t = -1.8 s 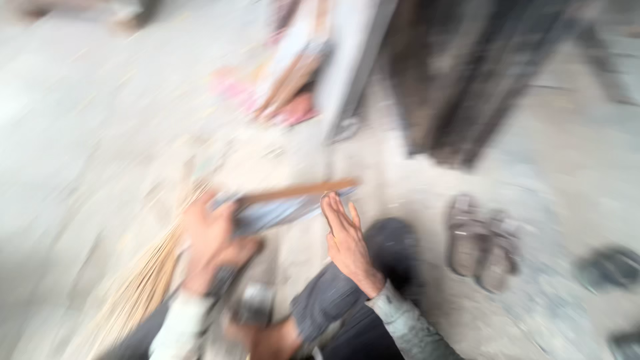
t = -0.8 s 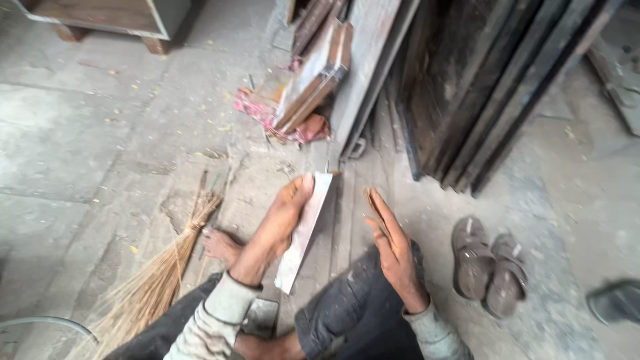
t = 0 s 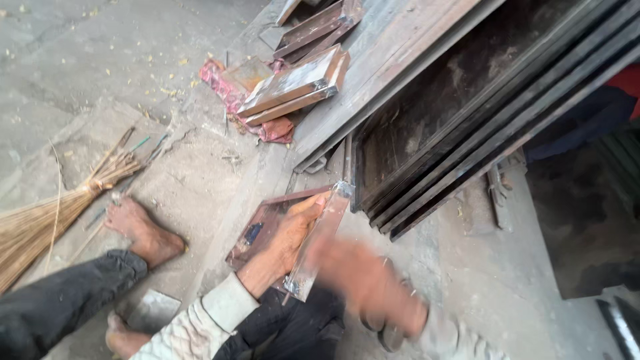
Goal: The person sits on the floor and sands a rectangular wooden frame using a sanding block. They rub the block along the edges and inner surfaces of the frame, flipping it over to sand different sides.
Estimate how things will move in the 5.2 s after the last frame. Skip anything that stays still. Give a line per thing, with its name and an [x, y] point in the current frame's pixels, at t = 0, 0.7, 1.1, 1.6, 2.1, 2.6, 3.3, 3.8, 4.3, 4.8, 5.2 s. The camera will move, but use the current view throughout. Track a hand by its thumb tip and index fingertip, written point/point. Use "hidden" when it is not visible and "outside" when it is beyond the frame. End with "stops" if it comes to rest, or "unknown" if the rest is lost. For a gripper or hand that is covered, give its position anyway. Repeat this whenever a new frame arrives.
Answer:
rectangular brown tray-like frame: [292, 238] [296, 229] [290, 230] [264, 189] [235, 209] [236, 221] [232, 221] [233, 214] [230, 218] [251, 222] [251, 217]
small dark sanding block: hidden hidden hidden hidden [280, 241] [254, 215] [286, 194] [265, 196] [241, 201] [303, 204] [269, 194]
left hand: [320, 199]/[333, 193] [311, 187]/[325, 181] [309, 187]/[323, 181] [244, 162]/[235, 149] [189, 184]/[192, 169] [201, 265]/[172, 246] [175, 212]/[170, 216] [200, 194]/[184, 197] [228, 183]/[205, 190] [221, 173]/[203, 185] [203, 179]/[185, 195]
right hand: [350, 238]/[325, 224] [335, 247]/[316, 232] [345, 209]/[324, 183] [300, 242]/[307, 216] [257, 239]/[270, 212] [250, 232]/[238, 202] [278, 221]/[268, 190] [280, 216]/[266, 189] [266, 230]/[255, 199] [292, 218]/[286, 187] [284, 234]/[274, 200]

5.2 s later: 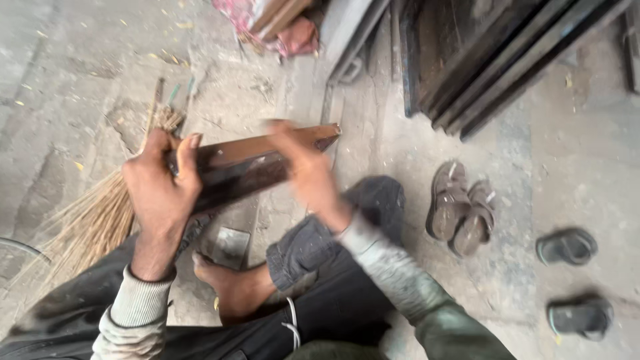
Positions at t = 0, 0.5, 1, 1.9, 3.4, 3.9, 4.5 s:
rectangular brown tray-like frame: [255, 168] [262, 176] [249, 163] [244, 181] [336, 130] [335, 136] [321, 131]
small dark sanding block: [278, 132] [287, 147] [255, 143] [313, 154] [341, 136] [358, 116] [333, 103]
left hand: [184, 143]/[176, 163] [194, 146]/[203, 157] [180, 150]/[195, 162] [159, 162]/[161, 183] [330, 137]/[313, 121] [329, 125]/[318, 110] [330, 118]/[318, 101]
right hand: [307, 172]/[285, 139] [292, 176]/[264, 149] [292, 184]/[264, 151] [332, 155]/[322, 138] [377, 156]/[349, 122] [376, 133]/[357, 108] [374, 139]/[345, 108]

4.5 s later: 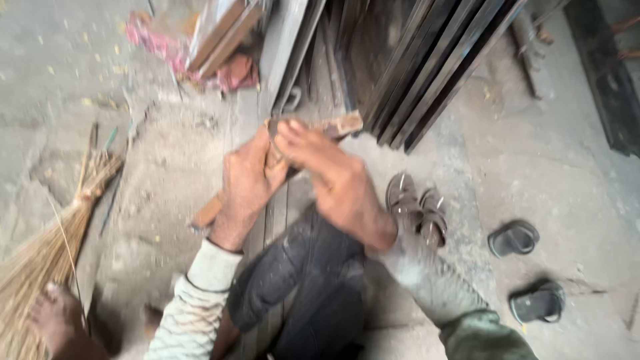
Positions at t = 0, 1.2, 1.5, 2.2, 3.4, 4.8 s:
rectangular brown tray-like frame: [280, 165] [261, 170] [257, 171] [276, 155] [203, 150] [251, 209]
small dark sanding block: [288, 140] [321, 127] [322, 127] hidden hidden hidden
left hand: [287, 153]/[275, 140] [290, 149]/[257, 138] [288, 156]/[256, 142] [258, 142]/[236, 136] [95, 146]/[96, 129] [181, 152]/[182, 141]
right hand: [325, 167]/[298, 143] [344, 151]/[314, 119] [355, 148]/[324, 118] [341, 126]/[318, 99] [252, 131]/[248, 101] [260, 181]/[245, 161]

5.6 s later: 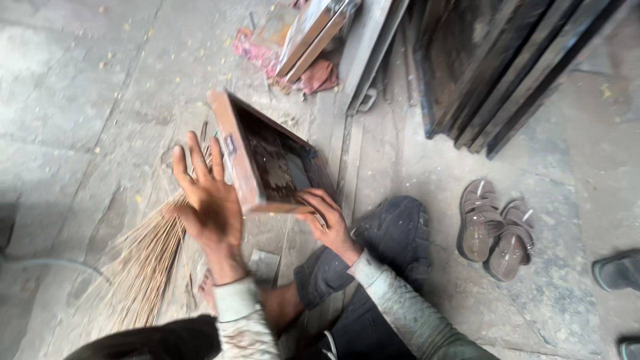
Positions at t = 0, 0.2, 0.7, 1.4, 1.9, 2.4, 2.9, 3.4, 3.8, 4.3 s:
rectangular brown tray-like frame: [268, 160] [259, 215] [260, 213] [260, 215] [259, 217] [259, 209] [252, 211] [259, 213] [256, 214] [263, 214]
small dark sanding block: [313, 210] [297, 241] [244, 208] [257, 193] [272, 195] [241, 204] [242, 217] [260, 238] [278, 234] [255, 221]
left hand: [200, 196]/[184, 156] [209, 209]/[187, 178] [209, 215]/[186, 187] [214, 213]/[192, 182] [213, 212]/[190, 181] [216, 211]/[194, 181] [209, 209]/[188, 180] [210, 207]/[188, 177] [207, 209]/[186, 180] [218, 210]/[194, 180]
right hand: [297, 220]/[295, 199] [295, 244]/[283, 229] [267, 219]/[240, 204] [265, 209]/[240, 187] [281, 214]/[250, 200] [263, 221]/[233, 210] [265, 221]/[234, 213] [284, 240]/[254, 238] [298, 247]/[261, 242] [285, 226]/[252, 210]

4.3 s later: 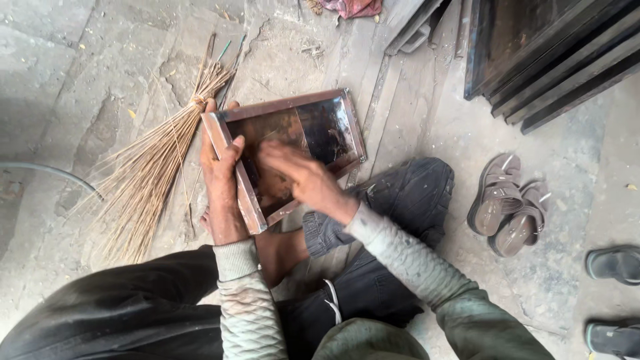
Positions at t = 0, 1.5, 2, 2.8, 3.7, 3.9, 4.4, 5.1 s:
small dark sanding block: [272, 160] [337, 114] [347, 154] [347, 159] [308, 184] [303, 182] [346, 159] [312, 188]
right hand: [304, 170]/[272, 148] [331, 136]/[321, 107] [351, 166]/[334, 156] [371, 166]/[349, 153] [336, 182]/[310, 164] [330, 188]/[300, 171] [361, 187]/[335, 155] [341, 206]/[323, 180]

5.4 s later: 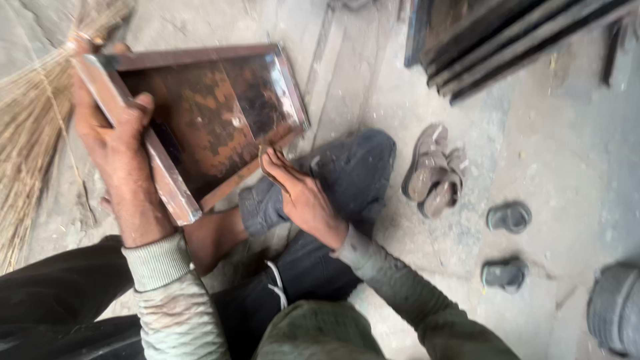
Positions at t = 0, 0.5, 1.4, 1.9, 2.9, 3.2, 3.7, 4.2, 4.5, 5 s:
rectangular brown tray-like frame: [205, 125] [194, 134] [185, 132] [186, 128] [194, 130] [195, 123] [193, 126] [194, 119] [192, 122] [207, 122]
small dark sanding block: [270, 163] [297, 143] [246, 166] [140, 164] [116, 114] [118, 123] [152, 166] [170, 189] [187, 201] [169, 73]
left hand: [140, 114]/[79, 58] [131, 119]/[75, 62] [113, 118]/[55, 67] [54, 117]/[66, 71] [70, 114]/[88, 66] [64, 113]/[76, 61] [117, 108]/[77, 53] [116, 94]/[67, 49] [107, 95]/[54, 49] [144, 115]/[87, 50]
right hand: [294, 169]/[276, 143] [297, 160]/[290, 140] [257, 187]/[227, 157] [152, 215]/[124, 171] [143, 177]/[115, 128] [147, 177]/[113, 132] [177, 216]/[145, 180] [191, 238]/[161, 205] [204, 252]/[173, 221] [200, 123]/[164, 79]

